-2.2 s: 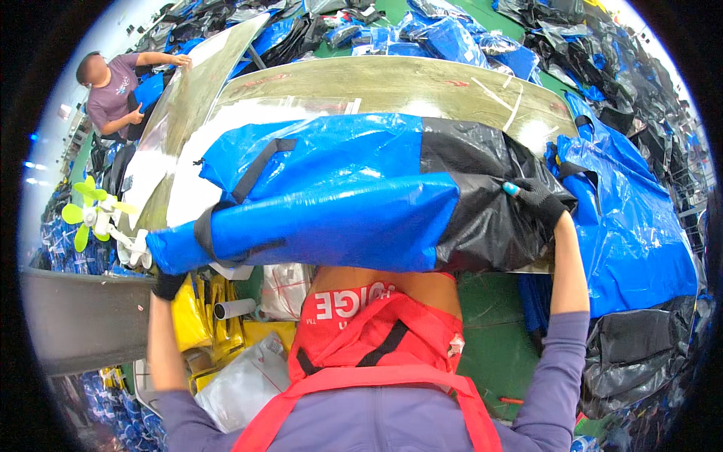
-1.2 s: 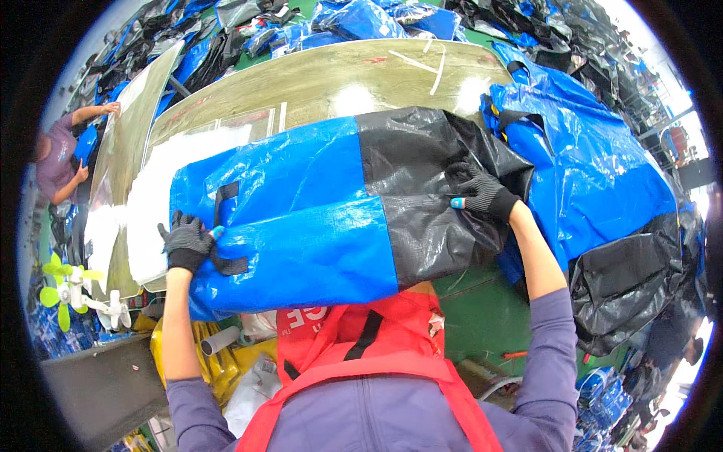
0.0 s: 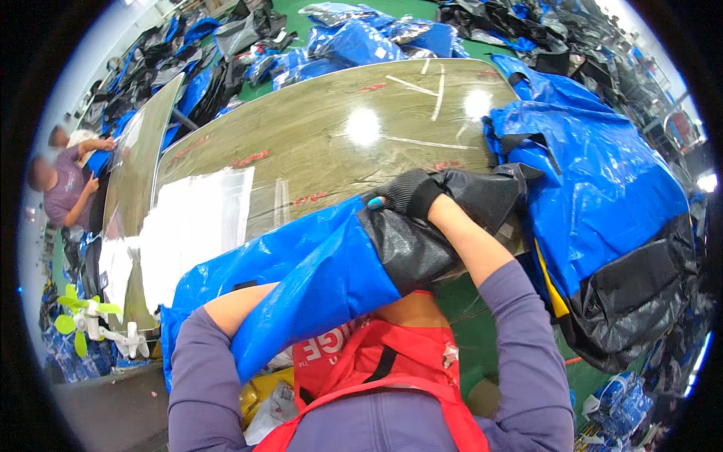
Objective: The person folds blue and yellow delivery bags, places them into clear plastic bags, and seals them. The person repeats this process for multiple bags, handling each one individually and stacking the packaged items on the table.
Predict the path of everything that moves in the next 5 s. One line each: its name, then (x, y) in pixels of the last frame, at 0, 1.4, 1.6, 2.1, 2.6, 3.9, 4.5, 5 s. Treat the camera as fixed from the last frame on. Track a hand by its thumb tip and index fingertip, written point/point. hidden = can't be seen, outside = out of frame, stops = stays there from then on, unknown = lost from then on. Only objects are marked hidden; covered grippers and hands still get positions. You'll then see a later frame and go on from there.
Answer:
blue and black delivery bag: (339, 260) (345, 260) (355, 258) (297, 271) (298, 264) (351, 247) (371, 303) (405, 232)
left hand: (363, 315)/(388, 292) (368, 283)/(361, 238) (412, 270)/(399, 213) (394, 305)/(403, 265) (253, 281)/(235, 255) (401, 237)/(404, 202) (330, 237)/(342, 223) (316, 235)/(299, 221)
right hand: (379, 200)/(390, 195) (434, 208)/(424, 188) (472, 213)/(478, 192) (355, 278)/(354, 224) (308, 271)/(317, 222) (325, 321)/(320, 300) (429, 293)/(425, 269) (448, 258)/(445, 246)

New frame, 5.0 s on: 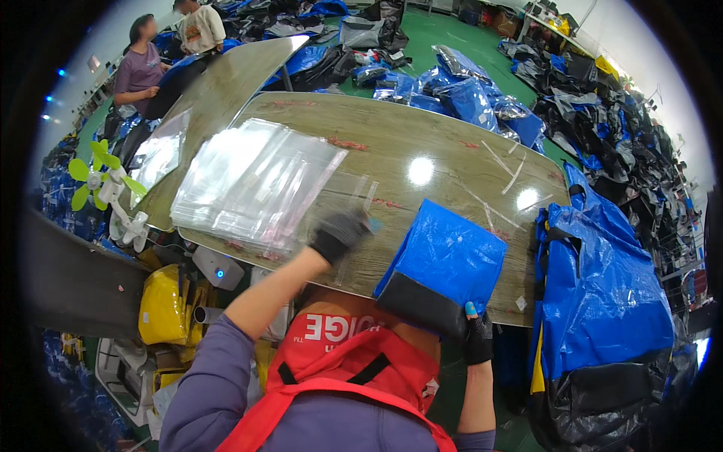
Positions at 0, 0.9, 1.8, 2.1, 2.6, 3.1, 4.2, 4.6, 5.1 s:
blue and black delivery bag: (443, 269) (438, 304) (352, 314) (342, 322) (348, 322) (341, 327) (371, 335) (370, 337) (365, 333)
clear plastic bag: (277, 190) (324, 227) (323, 215) (332, 220) (365, 230) (376, 230) (405, 239) (398, 242) (375, 295)
left hand: (376, 234)/(366, 215) (350, 257)/(354, 239) (335, 260)/(341, 251) (320, 275)/(323, 270) (319, 281)/(318, 259) (309, 275)/(310, 263) (322, 293)/(325, 282) (321, 293)/(323, 288) (339, 346)/(329, 317)
right hand: (469, 305)/(467, 296) (486, 314)/(479, 302) (398, 340)/(398, 321) (391, 262)/(389, 254) (415, 299)/(410, 297) (402, 321)/(402, 319) (409, 328)/(412, 317) (417, 333)/(416, 327) (393, 356)/(408, 344)

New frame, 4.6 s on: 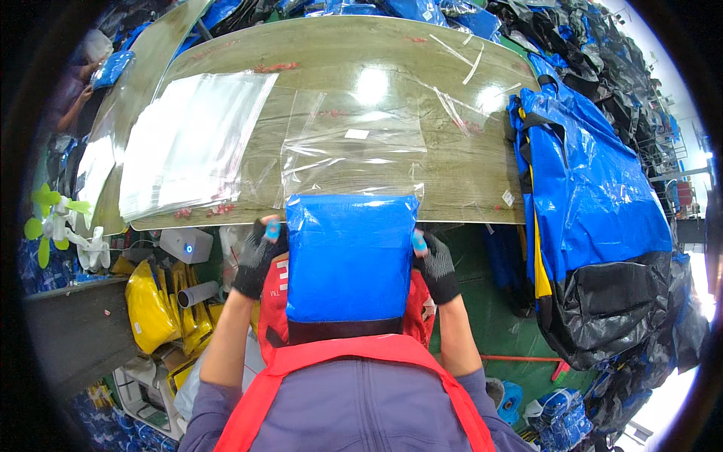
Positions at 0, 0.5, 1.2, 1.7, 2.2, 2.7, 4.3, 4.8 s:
clear plastic bag: (354, 153) (342, 218) (357, 184) (351, 191) (360, 216) (356, 212) (352, 231) (359, 227)
left hand: (283, 232)/(286, 226) (317, 286)/(299, 256) (301, 271)/(300, 253) (294, 272)/(294, 257) (310, 326)/(300, 293) (297, 208)/(303, 208) (296, 288)/(299, 258) (298, 282)/(303, 256)
right hand: (399, 250)/(397, 243) (378, 282)/(393, 264) (379, 306)/(379, 286) (384, 305)/(384, 283) (389, 319)/(397, 292) (388, 308)/(385, 282) (384, 298)/(388, 257) (401, 284)/(389, 258)

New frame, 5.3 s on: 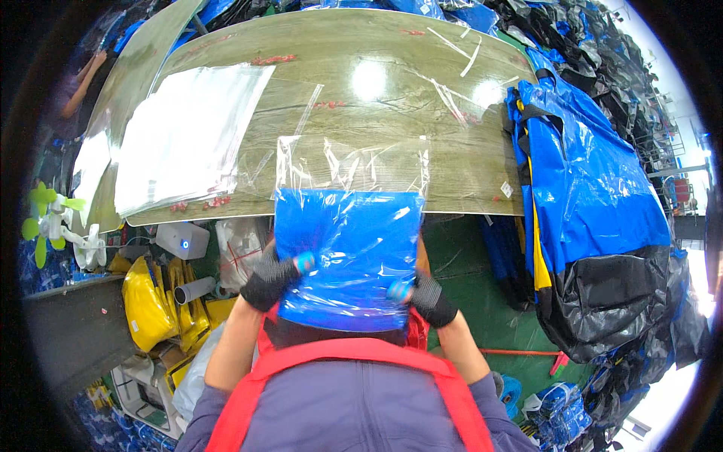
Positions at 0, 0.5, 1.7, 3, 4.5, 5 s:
blue and black delivery bag: (347, 264) (333, 267) (336, 243) (341, 263) (348, 242) (321, 248)
clear plastic bag: (350, 229) (334, 246) (336, 246) (341, 265) (362, 243) (322, 232)
left hand: (298, 267)/(299, 238) (283, 252)/(284, 230) (271, 190)/(270, 159) (282, 213)/(284, 201) (384, 131)/(352, 23) (271, 158)/(272, 169)
right hand: (384, 277)/(379, 246) (374, 277)/(368, 244) (398, 193)/(389, 170) (402, 225)/(395, 204) (349, 94)/(324, 107) (394, 167)/(379, 175)

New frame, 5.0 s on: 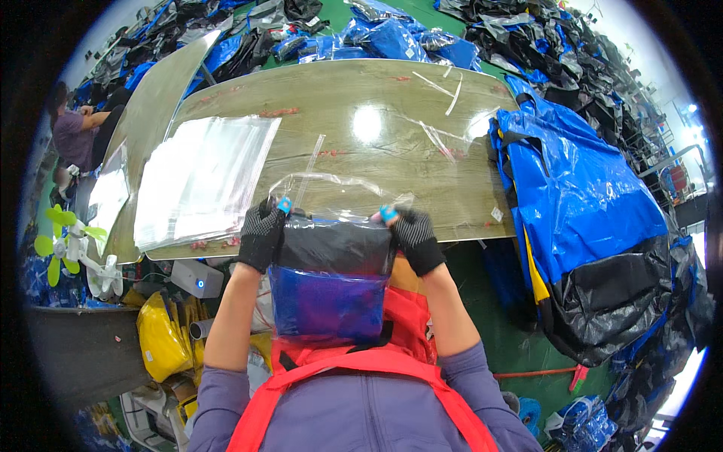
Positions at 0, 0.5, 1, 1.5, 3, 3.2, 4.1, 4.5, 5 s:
blue and black delivery bag: (331, 280) (348, 275) (352, 275) (346, 276) (335, 271) (341, 272) (385, 41) stops
clear plastic bag: (331, 266) (347, 255) (350, 257) (345, 260) (336, 269) (341, 270) (385, 41) stops
blue and black delivery bag: (585, 220) (585, 220) (585, 220) (585, 220) (585, 220) (585, 220) (585, 190) (331, 197) (334, 210)
left hand: (284, 201)/(284, 211) (295, 181)/(303, 180) (301, 183)/(305, 168) (299, 175)/(306, 171) (270, 239)/(277, 229) (262, 223)/(272, 209) (325, 156)/(332, 162) (257, 159)/(287, 154) (201, 215)/(198, 206)
right hand: (390, 204)/(378, 213) (393, 165)/(395, 158) (321, 163)/(326, 157) (330, 179)/(326, 171) (404, 238)/(393, 225) (397, 230)/(391, 211) (533, 190)/(538, 177) (351, 354)/(331, 350) (446, 166)/(470, 175)

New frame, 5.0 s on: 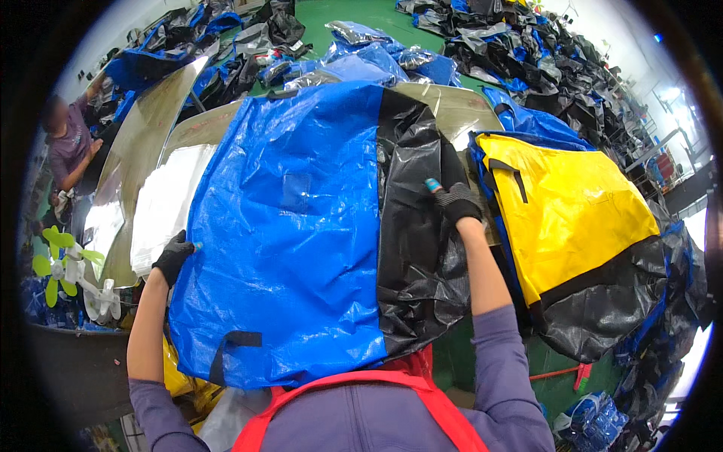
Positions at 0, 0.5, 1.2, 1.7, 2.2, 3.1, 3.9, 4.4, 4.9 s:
blue and black delivery bag: (322, 232) (335, 227) (332, 213) (362, 221) (367, 236) (347, 206) (338, 181) (327, 213) (330, 218)
left hand: (196, 241)/(192, 231) (214, 239)/(206, 211) (405, 244)/(414, 217) (422, 241)/(429, 225) (443, 296)/(456, 265) (252, 126)/(236, 128) (231, 117)/(212, 97) (317, 200)/(321, 186) (253, 114)/(253, 104)
right hand: (427, 183)/(452, 190) (469, 197)/(471, 212) (498, 222)/(514, 216) (504, 191)/(516, 201) (498, 303)/(497, 307) (442, 216)/(448, 186) (418, 153)/(424, 127) (405, 213)/(391, 204) (408, 229)/(402, 216)

